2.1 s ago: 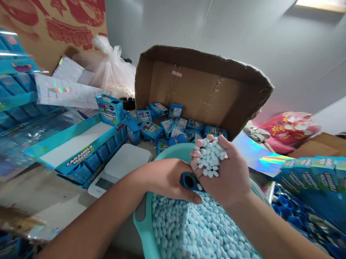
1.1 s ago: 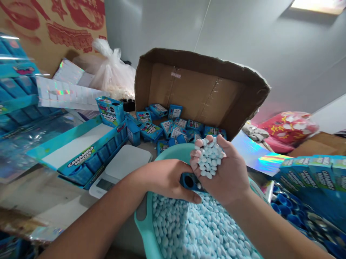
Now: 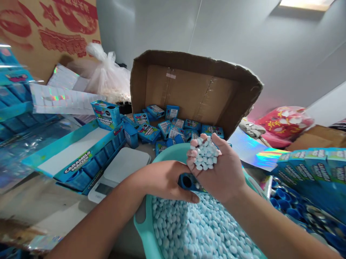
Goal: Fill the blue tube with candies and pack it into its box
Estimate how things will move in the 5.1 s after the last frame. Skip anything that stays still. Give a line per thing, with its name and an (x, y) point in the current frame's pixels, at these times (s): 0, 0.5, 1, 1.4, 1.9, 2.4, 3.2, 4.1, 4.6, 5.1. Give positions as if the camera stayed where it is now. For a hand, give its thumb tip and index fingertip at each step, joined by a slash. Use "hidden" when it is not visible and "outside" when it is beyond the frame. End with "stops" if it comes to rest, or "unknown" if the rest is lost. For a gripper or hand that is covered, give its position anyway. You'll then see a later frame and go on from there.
small blue candy box with tube opening: (190, 183) (189, 179) (189, 177) (188, 170) (186, 157) (186, 159) (184, 161) stops
handful of pale blue candies: (205, 155) (200, 164) (193, 170) (190, 167) (186, 155) (185, 157) (182, 160) hidden hidden hidden
left hand: (200, 204)/(201, 183) (203, 200)/(206, 178) (204, 197)/(208, 172) (204, 184)/(195, 169) (199, 167)/(197, 156) (199, 169)/(200, 158) (197, 169)/(194, 167) (192, 167)/(196, 161) (188, 166)/(194, 164) (189, 168)/(194, 165)
right hand: (209, 134)/(204, 136) (214, 135)/(207, 145) (213, 134)/(201, 142) (215, 137)/(190, 136) (195, 146)/(190, 147) (193, 149)/(189, 156) (191, 153)/(190, 166) (188, 154)/(178, 152) (190, 162)/(176, 162) (191, 160)/(180, 162)

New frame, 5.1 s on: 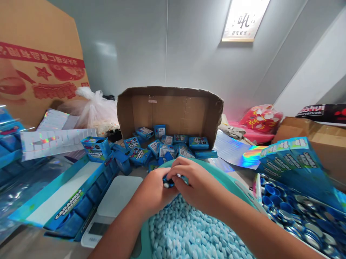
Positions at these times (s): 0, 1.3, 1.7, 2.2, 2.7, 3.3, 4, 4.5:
small blue candy box with tube opening: (173, 181) (176, 179) (175, 179) (176, 179) (175, 184) (177, 185) (182, 190) (182, 190)
left hand: (178, 186)/(183, 182) (178, 185)/(183, 179) (178, 185)/(183, 180) (179, 187)/(182, 182) (186, 192)/(185, 182) (179, 191)/(184, 166) (172, 173)/(177, 168) (172, 172)/(179, 168)
right hand: (177, 178)/(168, 183) (178, 177)/(170, 174) (170, 184)/(166, 179) (173, 179)/(170, 176) (171, 173)/(173, 177) (171, 171)/(172, 177) (172, 169)/(173, 176) (174, 165)/(174, 173)

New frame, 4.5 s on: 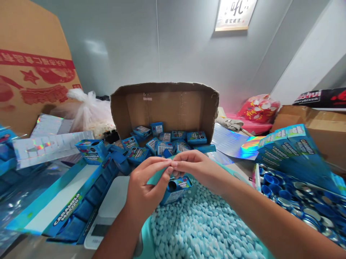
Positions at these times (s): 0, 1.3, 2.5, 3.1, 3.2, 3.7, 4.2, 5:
left hand: (169, 170)/(175, 165) (171, 172)/(177, 171) (171, 178)/(177, 175) (169, 177)/(175, 173) stops
right hand: (169, 163)/(170, 171) (175, 170)/(177, 179) (177, 175)/(177, 183) (174, 173)/(176, 181) stops

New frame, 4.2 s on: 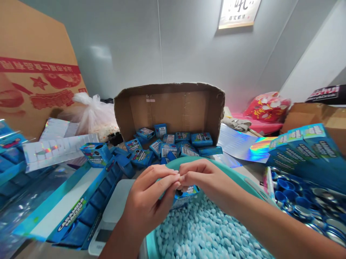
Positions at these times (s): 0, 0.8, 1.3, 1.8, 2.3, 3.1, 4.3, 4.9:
left hand: (174, 184)/(183, 181) (173, 183)/(181, 180) (171, 183)/(180, 179) (172, 182)/(180, 180) (172, 182)/(181, 180) (171, 182)/(181, 182) (170, 187)/(176, 181) (168, 188)/(174, 185)
right hand: (180, 179)/(182, 190) (177, 179)/(181, 190) (177, 178)/(183, 189) (177, 180)/(183, 190) (178, 179)/(185, 191) (176, 181)/(180, 193) (174, 179)/(174, 190) (173, 180)/(174, 195)

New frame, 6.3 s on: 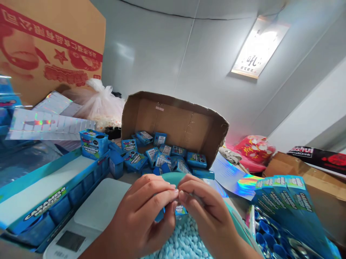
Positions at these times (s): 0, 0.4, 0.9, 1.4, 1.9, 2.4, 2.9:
left hand: (168, 201)/(180, 199) (172, 194)/(179, 196) (175, 193)/(176, 195) (176, 196)/(174, 200) (176, 197)/(174, 202) (172, 192)/(171, 199) (169, 185)/(174, 187)
right hand: (182, 191)/(180, 207) (179, 191)/(178, 208) (177, 190)/(180, 210) (178, 193)/(180, 211) (178, 195)/(178, 212) (176, 192)/(176, 207) (178, 185)/(178, 198)

